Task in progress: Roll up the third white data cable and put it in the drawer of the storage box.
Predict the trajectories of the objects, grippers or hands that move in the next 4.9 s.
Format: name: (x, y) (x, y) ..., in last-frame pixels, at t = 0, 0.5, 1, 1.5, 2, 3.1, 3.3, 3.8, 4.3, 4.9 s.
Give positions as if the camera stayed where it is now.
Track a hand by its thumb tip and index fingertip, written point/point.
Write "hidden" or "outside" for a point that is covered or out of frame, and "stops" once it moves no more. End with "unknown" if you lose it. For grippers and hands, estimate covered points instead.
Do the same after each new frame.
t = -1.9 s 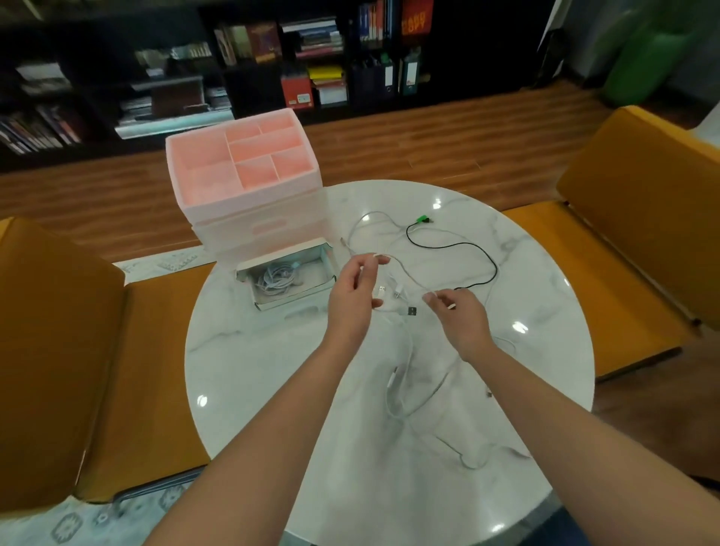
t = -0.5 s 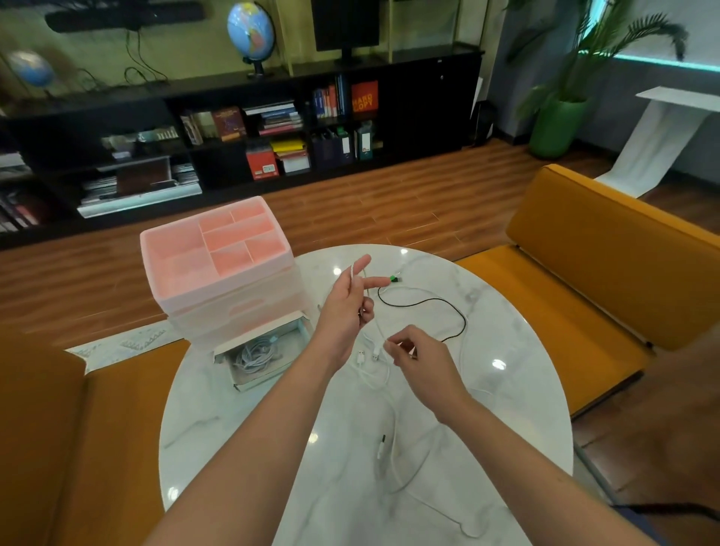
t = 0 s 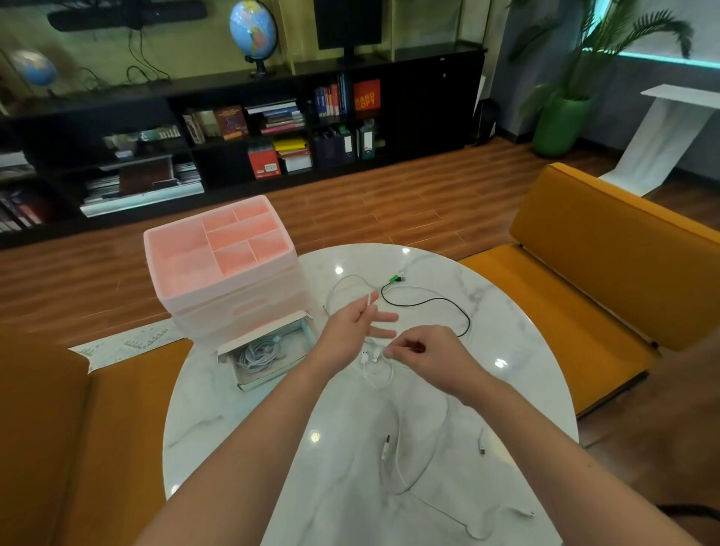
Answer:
white data cable: (380, 351) (386, 307) (372, 322) (371, 340) (380, 309) (389, 317) (384, 326) (373, 342) (383, 366) (383, 363)
left hand: (374, 302)/(380, 295) (376, 297)/(400, 315) (362, 292)/(372, 282) (369, 314)/(381, 333) (376, 297)/(400, 305) (372, 302)/(377, 318) (360, 291)/(371, 301) (366, 300)/(383, 313) (382, 347)/(384, 369) (380, 339)/(371, 360)
right hand: (385, 350)/(389, 358) (411, 291)/(408, 303) (396, 336)/(380, 343) (399, 343)/(400, 361) (407, 306)/(399, 321) (407, 318)/(395, 328) (400, 334)/(385, 335) (380, 369)/(372, 385) (394, 361)/(398, 367) (419, 333)/(402, 329)

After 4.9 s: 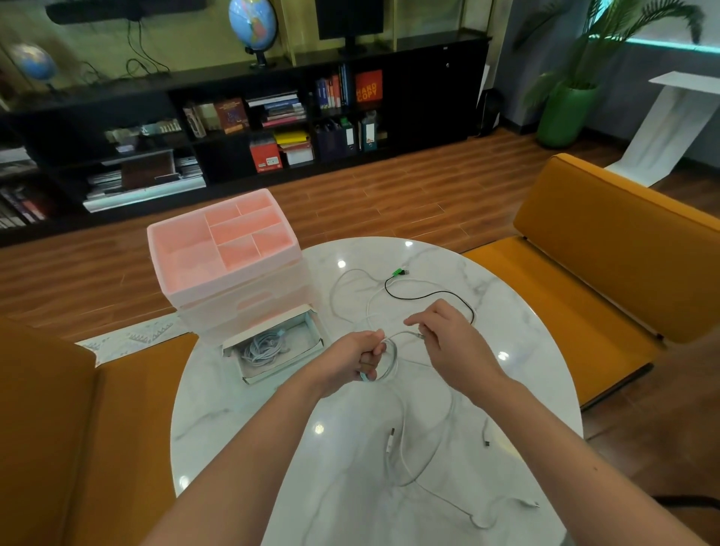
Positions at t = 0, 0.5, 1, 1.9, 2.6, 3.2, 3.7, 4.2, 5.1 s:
white data cable: (388, 356) (400, 360) (398, 352) (393, 347) (395, 343) (401, 338) (397, 331) (405, 359) (403, 340)
left hand: (385, 333)/(376, 353) (402, 336)/(384, 348) (398, 331)/(386, 349) (386, 322)/(388, 334) (386, 334)/(405, 335) (391, 329)/(398, 337) (386, 319)/(393, 328) (407, 341)/(402, 350) (398, 320)/(403, 319)
right hand: (424, 326)/(407, 322) (408, 336)/(400, 332) (395, 361)/(394, 349) (401, 345)/(405, 335) (401, 340)/(400, 327) (413, 330)/(411, 323) (393, 360)/(385, 345) (411, 325)/(408, 323) (412, 333)/(421, 315)

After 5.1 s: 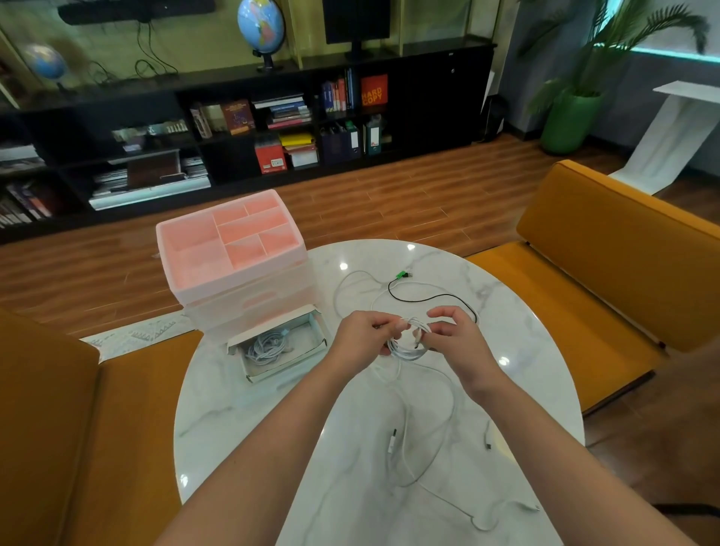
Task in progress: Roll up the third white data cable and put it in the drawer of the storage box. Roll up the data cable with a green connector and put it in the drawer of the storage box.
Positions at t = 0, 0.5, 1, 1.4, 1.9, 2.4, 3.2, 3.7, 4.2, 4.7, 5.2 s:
white data cable: (407, 341) (412, 334) (420, 332) (420, 339) (369, 350) (299, 359) (268, 357) stops
left hand: (402, 321)/(407, 321) (402, 314)/(410, 317) (410, 322)/(414, 329) (404, 342)/(408, 337) (354, 337)/(358, 330) (283, 356)/(277, 348) (248, 352)/(242, 353) (250, 358)/(246, 356) (248, 354)/(245, 350) (303, 353)/(305, 354) (386, 425)/(372, 428)
right hand: (416, 334)/(425, 317) (418, 325)/(420, 316) (431, 312)/(423, 304) (429, 317)/(422, 308) (379, 338)/(385, 332) (309, 356)/(310, 350) (276, 350)/(277, 346) (282, 348)/(279, 351) (280, 349)/(277, 347) (341, 347)/(333, 346) (406, 431)/(409, 432)

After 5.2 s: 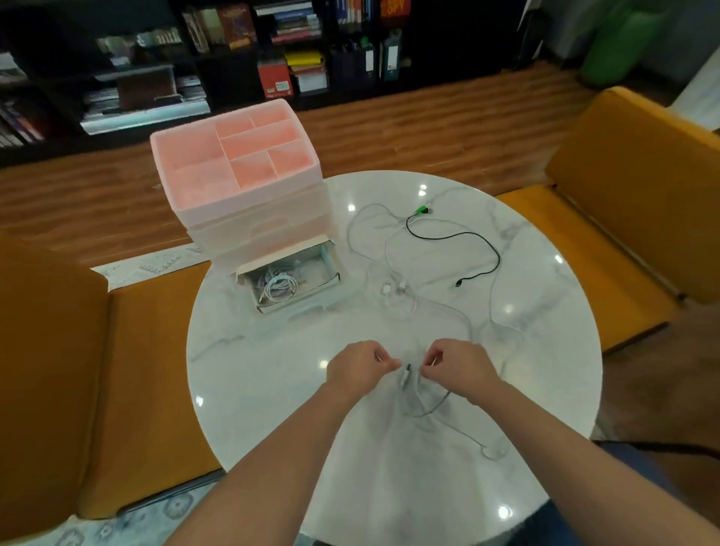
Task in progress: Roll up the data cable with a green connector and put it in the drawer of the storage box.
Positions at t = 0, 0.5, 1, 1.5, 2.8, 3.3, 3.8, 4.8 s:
gray-white cable with green connector: (465, 317) (469, 315) (425, 247) (415, 197) (403, 251) (405, 278) (421, 222) (400, 217)
left hand: (402, 360)/(387, 363) (390, 384)/(391, 370) (402, 289)/(411, 300) (375, 193)/(400, 191) (412, 193)/(400, 184) (415, 232)/(408, 200) (419, 192)/(447, 218) (388, 160)/(389, 151)
right hand: (423, 367)/(426, 368) (442, 382)/(430, 376) (458, 245)/(458, 245) (453, 215)/(451, 222) (426, 254)/(421, 257) (426, 277)/(429, 286) (436, 192)/(465, 188) (430, 216)/(425, 232)

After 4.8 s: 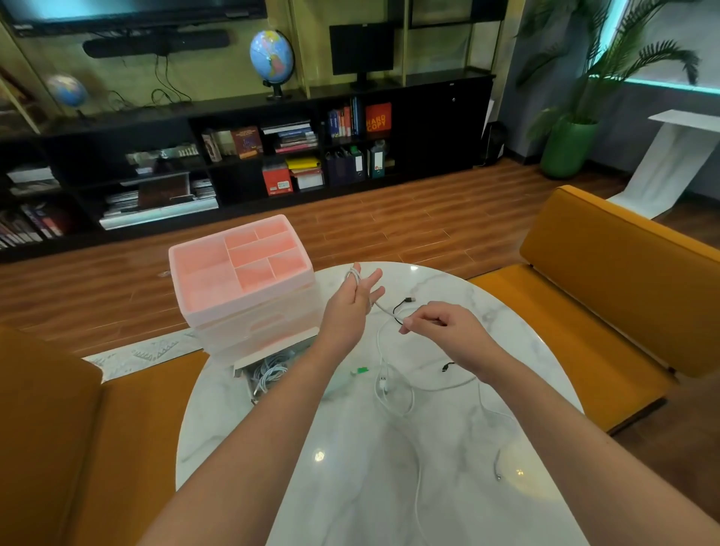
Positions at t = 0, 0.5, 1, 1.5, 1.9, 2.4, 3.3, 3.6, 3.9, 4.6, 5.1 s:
gray-white cable with green connector: (384, 310) (376, 311) (387, 337) (407, 310) (391, 285) (379, 294) (395, 318) (399, 311) (401, 291) (382, 312) (390, 345)
left hand: (366, 272)/(368, 261) (349, 277)/(359, 275) (388, 289)/(413, 293) (395, 289)/(420, 315) (367, 266)/(385, 269) (361, 252)/(379, 247) (386, 300)/(391, 334) (383, 285)/(381, 308) (376, 274)/(394, 276) (378, 282)/(395, 290) (386, 314)/(397, 333)
right hand: (403, 317)/(400, 331) (416, 335)/(414, 348) (408, 347)/(410, 360) (424, 286)/(424, 287) (421, 286)/(411, 298) (402, 321)/(387, 319) (412, 304)/(438, 314) (424, 284)/(409, 287) (426, 303)/(410, 301) (401, 362)/(387, 367) (412, 348)/(409, 361)

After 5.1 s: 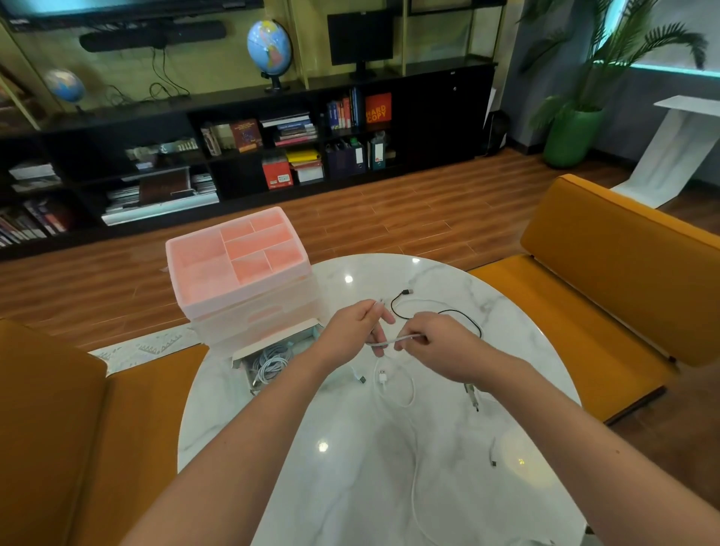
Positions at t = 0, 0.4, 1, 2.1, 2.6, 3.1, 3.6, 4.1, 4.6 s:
gray-white cable with green connector: (384, 334) (380, 324) (397, 323) (402, 314) (393, 307) (382, 303) (376, 302) (394, 302) (395, 307)
left hand: (380, 303)/(390, 323) (375, 301)/(381, 325) (389, 296)/(378, 316) (390, 286)/(392, 310) (375, 282)/(388, 305) (357, 279)/(371, 301) (345, 281)/(360, 299) (367, 280)/(385, 296) (374, 289)/(382, 297)
right hand: (405, 337)/(402, 350) (412, 313)/(410, 317) (417, 293)/(412, 295) (415, 285)/(401, 295) (389, 312)/(385, 298) (378, 328)/(375, 324) (417, 299)/(406, 296) (440, 277)/(427, 272) (437, 280)/(448, 273)

